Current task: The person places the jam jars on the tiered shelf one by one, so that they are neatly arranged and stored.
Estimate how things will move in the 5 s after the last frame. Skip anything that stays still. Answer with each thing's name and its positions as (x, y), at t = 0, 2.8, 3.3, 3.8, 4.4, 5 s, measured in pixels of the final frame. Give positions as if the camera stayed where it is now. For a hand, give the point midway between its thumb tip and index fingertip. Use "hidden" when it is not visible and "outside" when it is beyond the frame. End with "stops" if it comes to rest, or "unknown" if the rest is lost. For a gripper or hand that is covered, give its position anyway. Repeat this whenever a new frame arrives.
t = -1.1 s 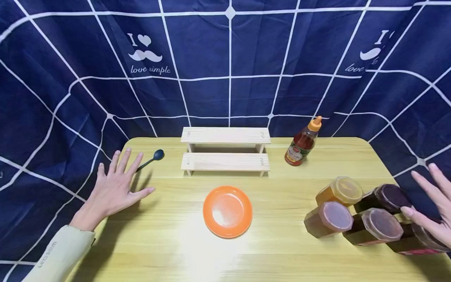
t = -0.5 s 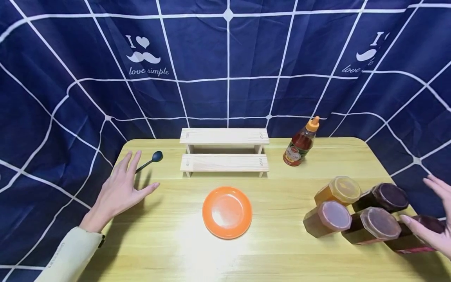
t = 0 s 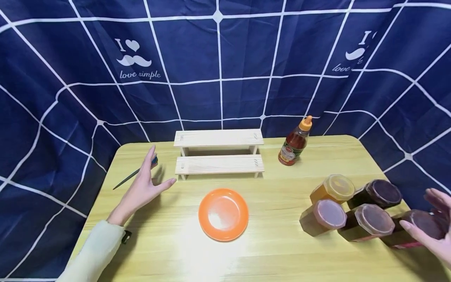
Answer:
dark jam jar with pink label: (410, 231) hidden hidden (399, 173) (343, 149) (300, 137)
left hand: (169, 163) (190, 156) stops

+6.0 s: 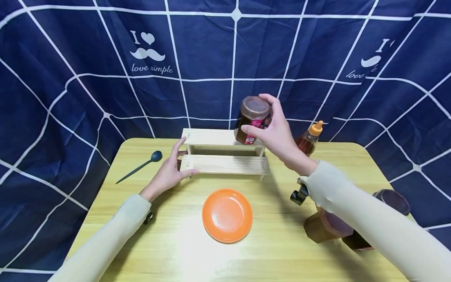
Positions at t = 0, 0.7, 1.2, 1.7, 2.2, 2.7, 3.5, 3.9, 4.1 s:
dark jam jar with pink label: (251, 121) (226, 123) (220, 124) stops
right hand: (258, 111) (232, 115) (225, 116) (225, 116) (225, 116) (236, 116) (298, 122) (333, 138) (352, 145)

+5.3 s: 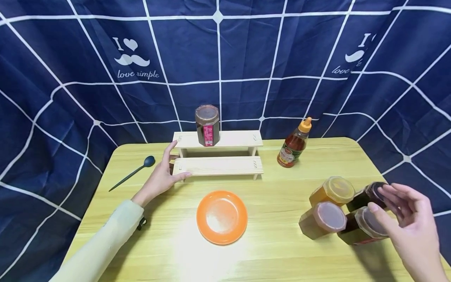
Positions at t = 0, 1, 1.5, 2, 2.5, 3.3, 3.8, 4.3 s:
dark jam jar with pink label: (362, 226) (362, 226) (367, 230) (369, 231) (383, 229) (397, 197) (378, 171) (348, 156)
right hand: (392, 198) (378, 227) (378, 227) (383, 225) (400, 221) (414, 188) (399, 162) (366, 144)

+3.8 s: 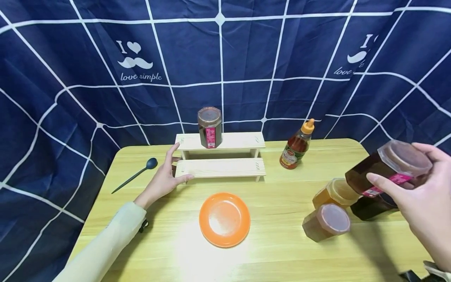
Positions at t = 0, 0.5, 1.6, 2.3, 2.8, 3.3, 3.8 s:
dark jam jar with pink label: (386, 170) (356, 152) (289, 127) (259, 121) (246, 126) (242, 127) (241, 127)
right hand: (403, 162) (370, 144) (297, 116) (265, 110) (252, 117) (247, 119) (247, 120)

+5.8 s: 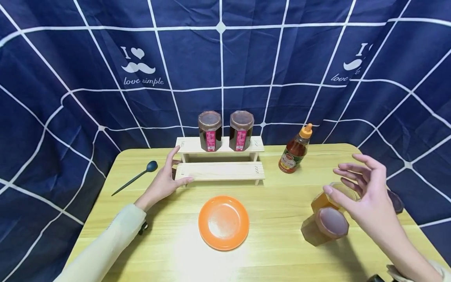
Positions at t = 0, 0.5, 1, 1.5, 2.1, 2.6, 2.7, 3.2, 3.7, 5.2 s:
red jam jar with orange label: (324, 226) (324, 226) (324, 226) (326, 227) (319, 223) (310, 210) (307, 207) (284, 187) (258, 173) (200, 162)
right hand: (349, 174) (355, 210) (342, 225) (338, 226) (332, 220) (324, 206) (320, 202) (298, 182) (270, 168) (206, 157)

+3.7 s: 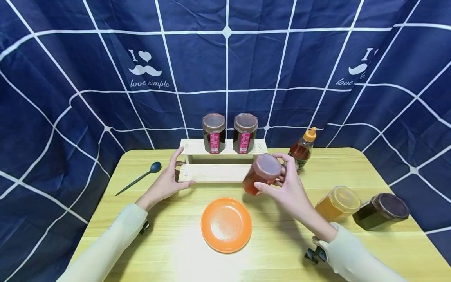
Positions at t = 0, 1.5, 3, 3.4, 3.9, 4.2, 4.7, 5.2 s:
red jam jar with orange label: (261, 175) (204, 164) (200, 162) stops
right hand: (273, 170) (210, 158) (215, 160) (231, 161) (261, 163) (289, 164) (341, 171) (369, 185)

